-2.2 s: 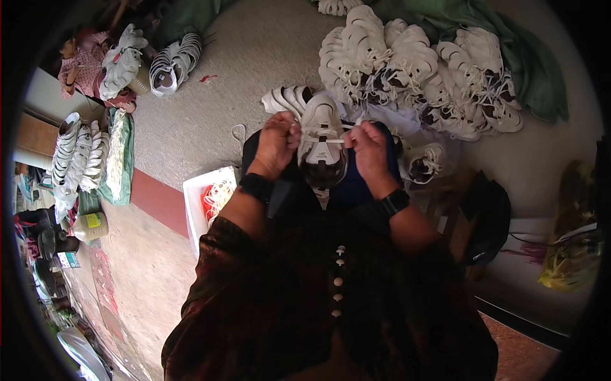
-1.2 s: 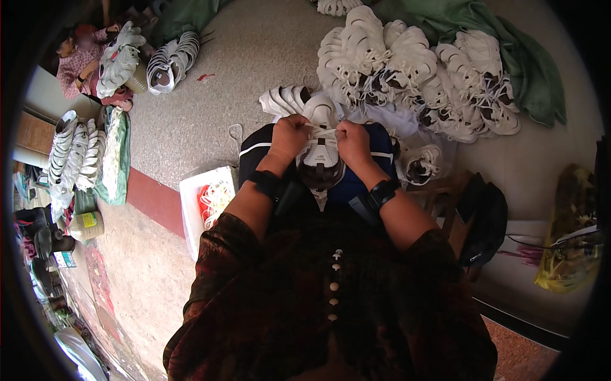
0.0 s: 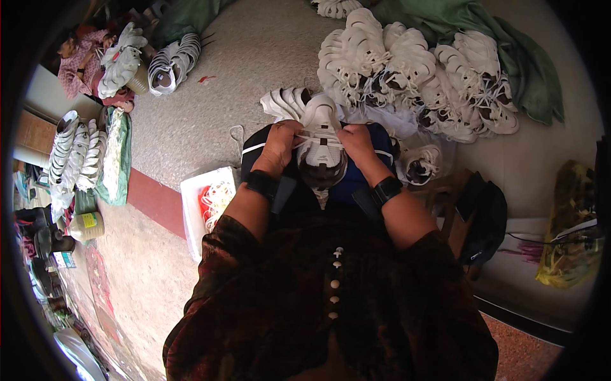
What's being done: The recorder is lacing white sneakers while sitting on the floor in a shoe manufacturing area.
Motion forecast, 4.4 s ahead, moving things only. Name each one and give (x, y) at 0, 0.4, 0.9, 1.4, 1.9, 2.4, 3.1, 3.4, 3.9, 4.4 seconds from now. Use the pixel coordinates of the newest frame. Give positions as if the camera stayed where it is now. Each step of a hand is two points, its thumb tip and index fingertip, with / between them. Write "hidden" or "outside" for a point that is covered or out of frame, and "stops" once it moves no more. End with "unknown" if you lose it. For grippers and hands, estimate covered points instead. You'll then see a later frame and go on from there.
left hand: (299, 124)/(304, 125) (298, 136)/(288, 131) (309, 148)/(305, 141) (311, 123)/(310, 123) (309, 126)/(305, 126) (308, 158)/(306, 154) (189, 170)/(190, 171) (166, 199)/(164, 200) (289, 147)/(288, 147) (301, 147)/(298, 148)
right hand: (335, 133)/(339, 138) (358, 136)/(358, 133) (349, 146)/(351, 135) (332, 145)/(336, 141) (341, 137)/(340, 133) (342, 154)/(332, 149) (451, 138)/(451, 136) (480, 152)/(480, 153) (343, 140)/(352, 145) (337, 139)/(338, 141)

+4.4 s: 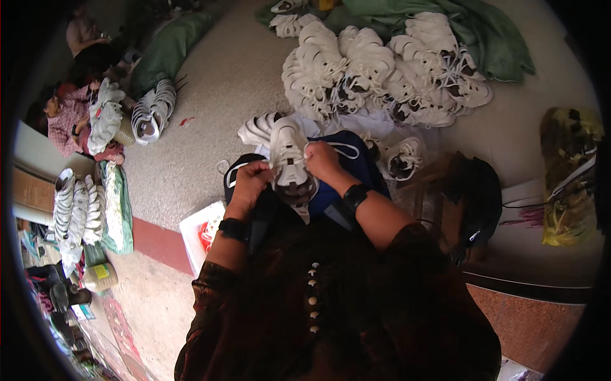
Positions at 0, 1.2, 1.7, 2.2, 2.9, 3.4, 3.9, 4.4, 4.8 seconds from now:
white shoelace: (291, 155) (292, 158) (307, 152) (301, 155) (301, 156) (302, 154) (302, 154) (302, 157) (294, 162)
left hand: (274, 172)/(272, 173) (278, 178)/(275, 178) (273, 171)/(273, 171) (274, 169)/(274, 170) (274, 164)/(270, 166) (278, 167)/(273, 169) (276, 171)/(274, 168) (296, 172)/(291, 171) (249, 178)/(247, 177)
right hand: (308, 157)/(310, 158) (309, 168)/(311, 166) (289, 178)/(289, 175) (291, 174)/(292, 168) (288, 179)/(285, 168) (288, 172)/(285, 168) (289, 171)/(289, 171) (328, 166)/(328, 175) (363, 149)/(368, 157)

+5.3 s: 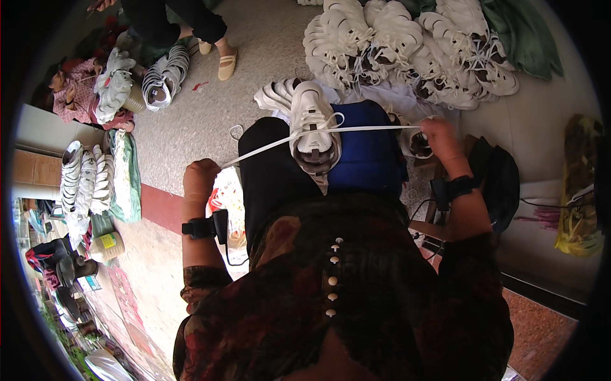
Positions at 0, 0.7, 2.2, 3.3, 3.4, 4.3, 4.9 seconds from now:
left hand: (217, 170)/(216, 171) (294, 154)/(292, 157) (332, 135)/(327, 138) (294, 132)/(294, 130) (294, 131)/(293, 130) (296, 148)/(293, 139) (285, 123)/(280, 115)
right hand: (425, 127)/(425, 128) (349, 129)/(355, 132) (336, 135)/(337, 136) (309, 142)/(305, 143) (310, 142)/(305, 143) (315, 155)/(315, 158) (327, 165)/(321, 158)

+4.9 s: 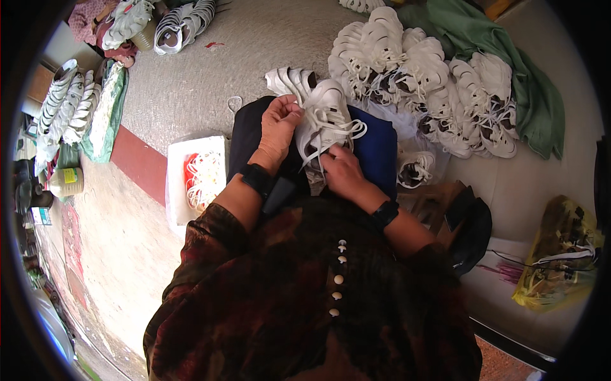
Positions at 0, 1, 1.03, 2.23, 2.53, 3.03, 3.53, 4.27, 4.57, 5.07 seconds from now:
stack of white sneaker uppers: (324, 122) (322, 120) (322, 120) (376, 108) (317, 120) (327, 119) (417, 90) (377, 131) (382, 131) (390, 133)
white shoelace: (331, 123) (331, 120) (331, 120) (326, 112) (325, 111) (337, 122) (443, 100) (390, 128) (398, 134) (403, 132)
left hand: (302, 112)/(298, 101) (291, 128)/(292, 128) (290, 129)/(292, 128) (292, 134)/(292, 130) (286, 134)/(294, 136) (289, 127)/(298, 128) (325, 120)/(322, 110) (330, 134)/(329, 126) (336, 135)/(335, 127) (294, 83)/(267, 77)
right hand: (327, 166)/(324, 157) (328, 167)/(324, 152) (329, 167)/(326, 151) (378, 145)/(384, 120) (311, 162)/(321, 138) (317, 172)/(319, 154) (417, 120)/(421, 101) (371, 145)/(378, 136) (381, 147)/(384, 139) (405, 150)/(408, 153)

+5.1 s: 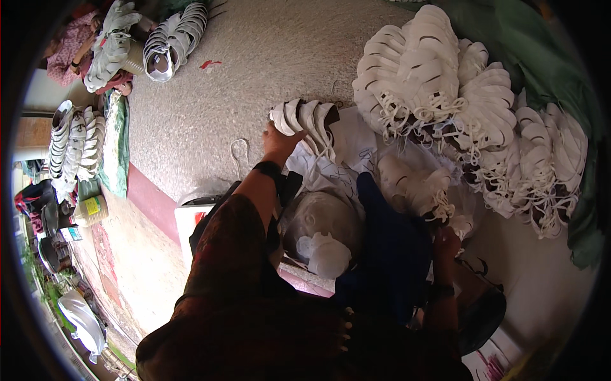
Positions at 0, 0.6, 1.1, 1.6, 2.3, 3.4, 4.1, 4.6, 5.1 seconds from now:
stack of white sneaker uppers: (305, 124) (304, 141) (306, 100) (324, 209) (344, 270) (333, 237) (333, 234) (329, 245) (319, 243)
white tying string: (320, 154) hidden hidden hidden (181, 270) (325, 199) (158, 240) (200, 182) (229, 182)
left hand: (306, 134)/(271, 122) (292, 136)/(267, 128) (279, 98)/(260, 81) (309, 272)/(234, 258) outside (323, 217)/(319, 224) unknown
right hand: (439, 229)/(442, 232) (438, 233)/(439, 234) (449, 231)/(450, 230) (403, 297)/(375, 226) (386, 328)/(349, 271) (351, 268)/(355, 247) (350, 259)/(353, 237) (345, 272)/(350, 244) (353, 271)/(354, 245)

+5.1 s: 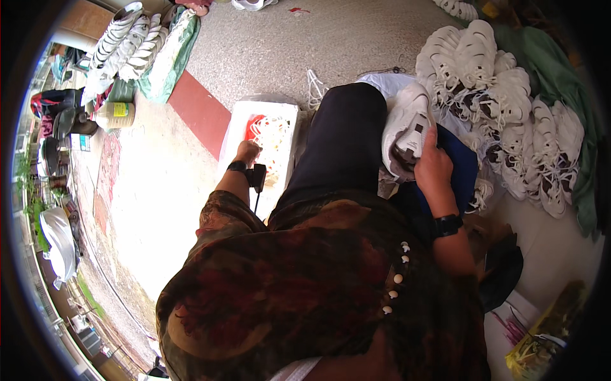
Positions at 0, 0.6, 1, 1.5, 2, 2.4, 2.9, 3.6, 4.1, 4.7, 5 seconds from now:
stack of white sneaker uppers: (408, 131) (427, 138) (429, 139) (430, 130) (430, 130) (430, 130) (430, 130) (416, 138) stops
white shoelace: hidden (287, 132) (291, 109) (373, 106) (386, 136) (397, 141) (427, 122) (422, 116) stops
left hand: (273, 146)/(273, 142) (292, 143)/(293, 136) (288, 106)/(291, 106) (418, 154)/(429, 151) (291, 105)/(289, 108) (383, 109)/(382, 98) (425, 125)/(424, 128) (414, 111)/(413, 109) stops
right hand: (430, 159)/(439, 130) (441, 176)/(450, 142) (439, 175)/(451, 143) (417, 143)/(415, 114) (445, 165)/(441, 166) (423, 151)/(421, 152) (432, 124)/(435, 128) (423, 122)/(435, 121) (419, 123)/(428, 123) stops

